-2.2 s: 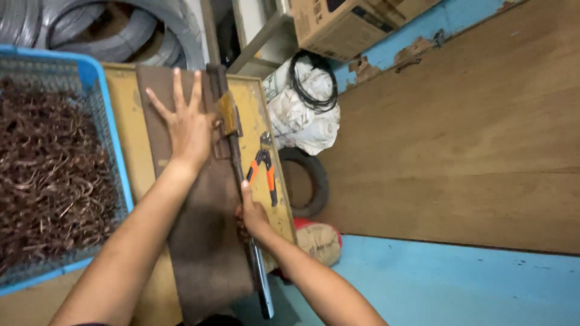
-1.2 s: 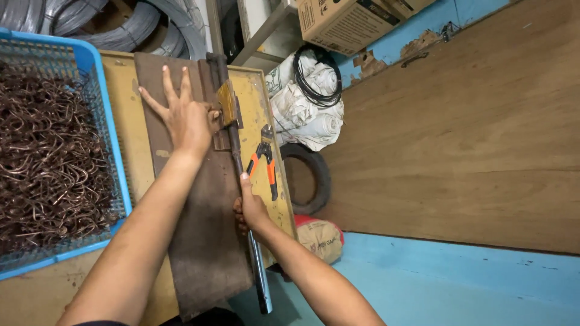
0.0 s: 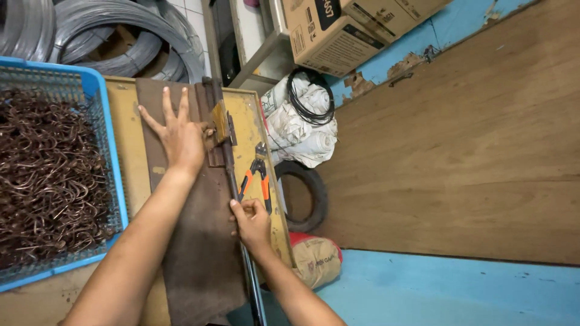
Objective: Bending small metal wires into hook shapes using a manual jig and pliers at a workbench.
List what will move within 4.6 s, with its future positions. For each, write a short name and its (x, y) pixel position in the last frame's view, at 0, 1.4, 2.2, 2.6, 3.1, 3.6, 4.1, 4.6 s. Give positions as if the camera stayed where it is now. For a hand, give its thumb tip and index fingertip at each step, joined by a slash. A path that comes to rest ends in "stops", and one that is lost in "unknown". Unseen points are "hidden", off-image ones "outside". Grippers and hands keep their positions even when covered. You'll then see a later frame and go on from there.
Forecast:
metal jig lever with chrome handle: (236, 199) (252, 199) (237, 200) (234, 196) stops
short copper-colored wire pieces: (210, 132) (214, 147) (221, 168) (223, 171) (94, 193) hidden hidden hidden
left hand: (211, 126)/(196, 117) (203, 152)/(200, 147) (209, 168)/(207, 162) (209, 173)/(206, 168) (70, 206)/(61, 203) outside outside outside
right hand: (231, 201)/(239, 207) (245, 198)/(253, 198) (235, 207)/(244, 206) (236, 191)/(247, 182) (115, 183)/(120, 180) (45, 183)/(66, 183) outside outside

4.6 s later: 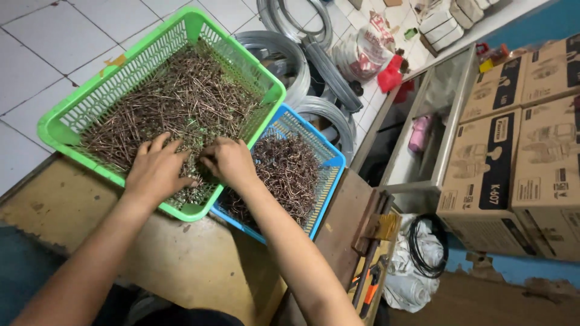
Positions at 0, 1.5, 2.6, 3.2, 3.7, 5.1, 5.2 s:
metal jig lever with chrome handle: (363, 276) (364, 283) (390, 298) (376, 285) (373, 284) (368, 281) (367, 283)
left hand: (193, 184)/(188, 158) (364, 224)/(365, 223) (370, 227)/(370, 226) (382, 228)/(381, 226) (381, 229)/(381, 226) (386, 232)/(383, 231) (386, 232)/(383, 231)
right hand: (205, 161)/(205, 158) (373, 271)/(378, 274) (395, 306)/(401, 319) (376, 302)/(381, 312) (376, 299)/(374, 312) (381, 277)/(359, 302) (380, 278)/(357, 302)

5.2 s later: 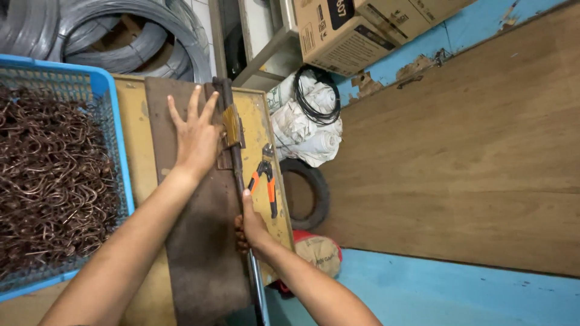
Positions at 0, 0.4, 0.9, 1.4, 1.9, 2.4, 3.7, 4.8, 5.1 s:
short copper-colored wire pieces: hidden hidden hidden hidden hidden (223, 140) (223, 169) (239, 201) (199, 204)
left hand: (225, 135)/(222, 136) (225, 128)/(225, 129) (223, 130)/(221, 129) (224, 132)/(214, 124) (225, 132)/(219, 129) (220, 137)/(216, 129) (210, 171)/(208, 167) (230, 201)/(228, 195) (183, 211)/(184, 205)
right hand: (246, 190)/(237, 229) (243, 194)/(234, 229) (245, 191)/(237, 230) (244, 191)/(239, 230) (245, 191)/(239, 231) (238, 209)/(246, 210) (247, 211)/(255, 210) (248, 200)/(250, 194) (213, 196)/(212, 193)

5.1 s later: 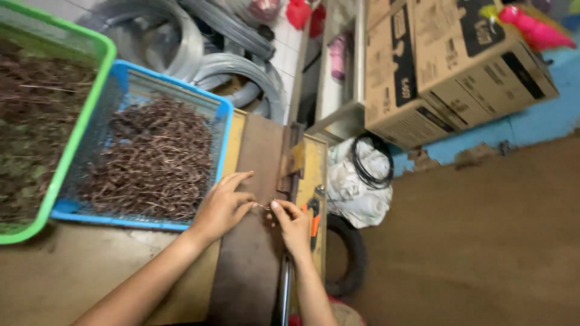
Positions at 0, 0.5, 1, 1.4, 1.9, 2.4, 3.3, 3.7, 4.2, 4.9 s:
metal jig lever with chrome handle: (289, 230) (289, 230) (289, 230) (289, 230) (289, 230) (289, 230) (289, 230) (292, 225) (308, 229) (310, 228)
short copper-colored wire pieces: (264, 206) (172, 203) hidden hidden hidden hidden hidden hidden hidden hidden
short copper-colored wire pieces: hidden hidden hidden hidden hidden (38, 116) (256, 179) (279, 158) (277, 163) (280, 166)
left hand: (253, 206)/(255, 202) (154, 208)/(156, 204) (140, 207)/(141, 198) outside outside outside (245, 181)/(251, 176) (267, 159)/(267, 156) (264, 164)/(266, 160) (266, 167)/(266, 163)
right hand: (275, 205)/(274, 203) (188, 203)/(192, 204) (188, 193)/(192, 194) (37, 156)/(43, 147) (45, 149)/(50, 145) (29, 110)/(46, 104) (267, 180)/(270, 175) (288, 230)/(296, 236) (306, 236)/(315, 241) (309, 234)/(316, 240)

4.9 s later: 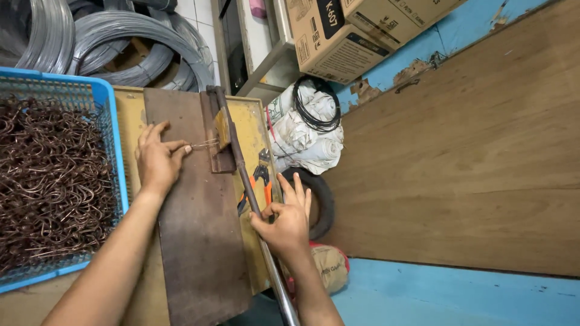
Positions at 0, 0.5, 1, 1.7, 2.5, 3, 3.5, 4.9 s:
metal jig lever with chrome handle: (255, 206) (254, 208) (253, 207) (249, 205) (242, 205) (242, 205) (240, 204) (236, 192)
short copper-colored wire pieces: (205, 144) (205, 146) (212, 141) (210, 141) (216, 139) (217, 139) (216, 139) hidden
left hand: (187, 149)/(187, 145) (192, 151)/(186, 136) (202, 143)/(200, 140) (200, 144)/(198, 139) (212, 142)/(212, 139) (212, 142)/(210, 138) (211, 142)/(210, 138) (220, 132)/(212, 143)
right hand: (252, 217)/(261, 220) (251, 219)/(260, 221) (251, 219)/(260, 222) (246, 222)/(256, 224) (240, 225)/(247, 226) (244, 217)/(249, 226) (241, 217)/(245, 226) (242, 186)/(236, 221)

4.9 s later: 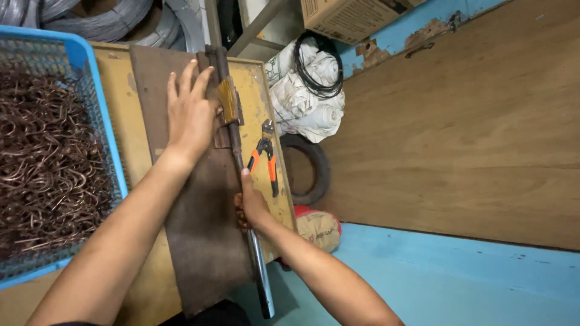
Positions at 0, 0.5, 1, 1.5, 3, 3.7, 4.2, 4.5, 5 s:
metal jig lever with chrome handle: (242, 172) (243, 175) (243, 175) (243, 177) (251, 190) (270, 193) (250, 191) (250, 191) (244, 213)
short copper-colored wire pieces: hidden hidden hidden hidden (223, 118) (227, 147) (216, 157) (215, 163) (212, 214)
left hand: (224, 106)/(215, 118) (223, 108)/(216, 106) (214, 104)/(216, 100) (215, 108)/(209, 95) (221, 115)/(221, 112) (216, 149)/(214, 144) (203, 162)/(199, 156) (201, 167)/(197, 159) (190, 221)/(192, 213)
right hand: (249, 167)/(244, 205) (244, 170)/(236, 210) (244, 172)/(237, 209) (243, 172)/(235, 208) (247, 194)/(260, 204) (260, 191)/(271, 192) (246, 196)/(255, 194) (245, 197)/(255, 193) (232, 200)/(228, 179)

